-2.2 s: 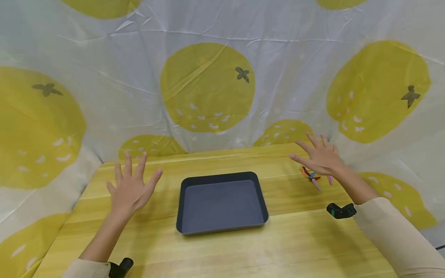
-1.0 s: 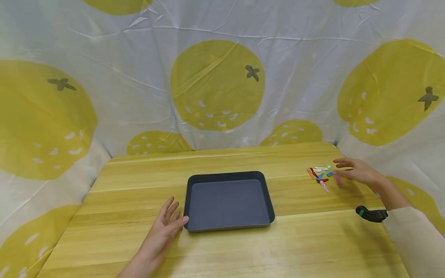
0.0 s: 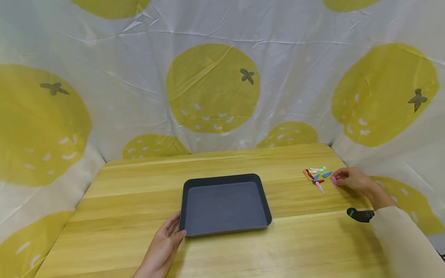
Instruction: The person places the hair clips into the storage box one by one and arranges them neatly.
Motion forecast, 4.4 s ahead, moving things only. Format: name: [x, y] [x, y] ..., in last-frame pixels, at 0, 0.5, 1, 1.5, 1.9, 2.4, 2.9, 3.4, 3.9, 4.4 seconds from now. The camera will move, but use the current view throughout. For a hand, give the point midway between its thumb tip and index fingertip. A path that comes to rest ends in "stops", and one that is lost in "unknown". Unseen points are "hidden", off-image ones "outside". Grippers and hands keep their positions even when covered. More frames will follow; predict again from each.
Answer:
bright pink hair clip: [334, 181] [337, 181] [329, 172] [307, 169] [293, 168] [276, 170] [256, 170] [236, 175] [218, 183] [201, 191]
right hand: [330, 181] [331, 178] [324, 169] [303, 166] [287, 165] [270, 168] [250, 168] [230, 173] [211, 181] [194, 189]

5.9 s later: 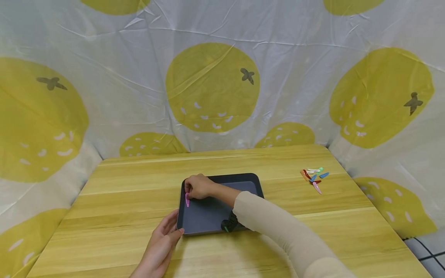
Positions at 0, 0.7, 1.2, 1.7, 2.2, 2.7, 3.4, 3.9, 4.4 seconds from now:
right hand: [182, 197] [186, 196] [191, 192] [203, 188] [218, 183] [234, 179] [263, 172] [284, 168] [302, 164]

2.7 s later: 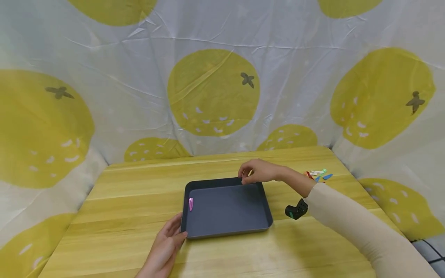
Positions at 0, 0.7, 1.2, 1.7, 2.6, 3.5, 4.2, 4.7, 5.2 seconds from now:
blue hair clip: [327, 177] [327, 177] [327, 177] [327, 177] [327, 177] [323, 177] [322, 178] [316, 172] [302, 170]
right hand: [236, 182] [265, 174] [286, 169] [304, 166] [321, 175] [322, 178] [322, 180] [310, 173] [298, 171]

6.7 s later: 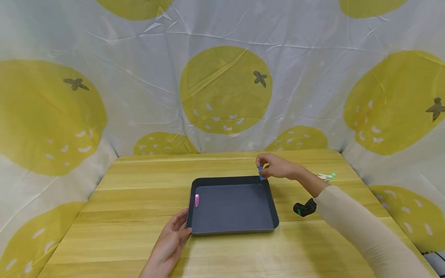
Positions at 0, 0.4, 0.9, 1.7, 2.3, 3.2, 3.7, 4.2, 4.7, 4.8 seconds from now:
blue hair clip: [261, 173] [243, 178] [224, 186] [207, 197] [203, 201] stops
right hand: [255, 171] [236, 176] [217, 184] [200, 195] [197, 198] [195, 200] [200, 195] [212, 187] [221, 185] [225, 183]

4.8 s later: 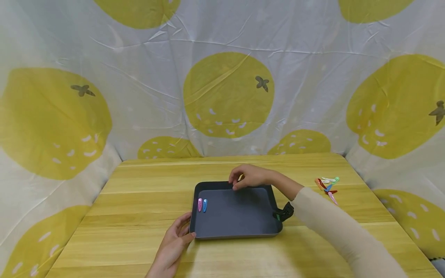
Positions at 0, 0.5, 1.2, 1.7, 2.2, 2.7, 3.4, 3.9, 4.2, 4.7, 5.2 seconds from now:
light pink hair clip: [332, 198] [332, 198] [332, 198] [332, 198] [332, 198] [332, 198] [332, 198] [333, 198] [336, 197] [326, 188] [310, 183]
right hand: [227, 186] [241, 184] [265, 177] [282, 172] [299, 172] [317, 183] [325, 193] [326, 197] [326, 195] [318, 184] [304, 180]

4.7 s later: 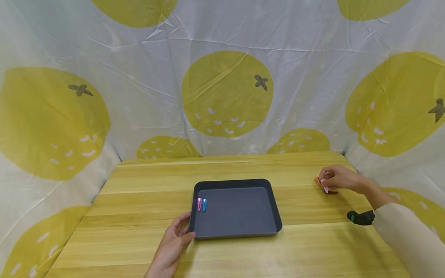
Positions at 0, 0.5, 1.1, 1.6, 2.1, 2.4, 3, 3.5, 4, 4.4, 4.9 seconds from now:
light pink hair clip: [325, 187] [310, 181] [294, 180] [283, 181] [275, 182] [267, 182] [248, 185] [234, 188] [223, 196] [216, 201] [211, 206]
right hand: [317, 182] [303, 178] [287, 176] [274, 177] [267, 178] [259, 179] [239, 181] [226, 185] [216, 192] [210, 197] [204, 202]

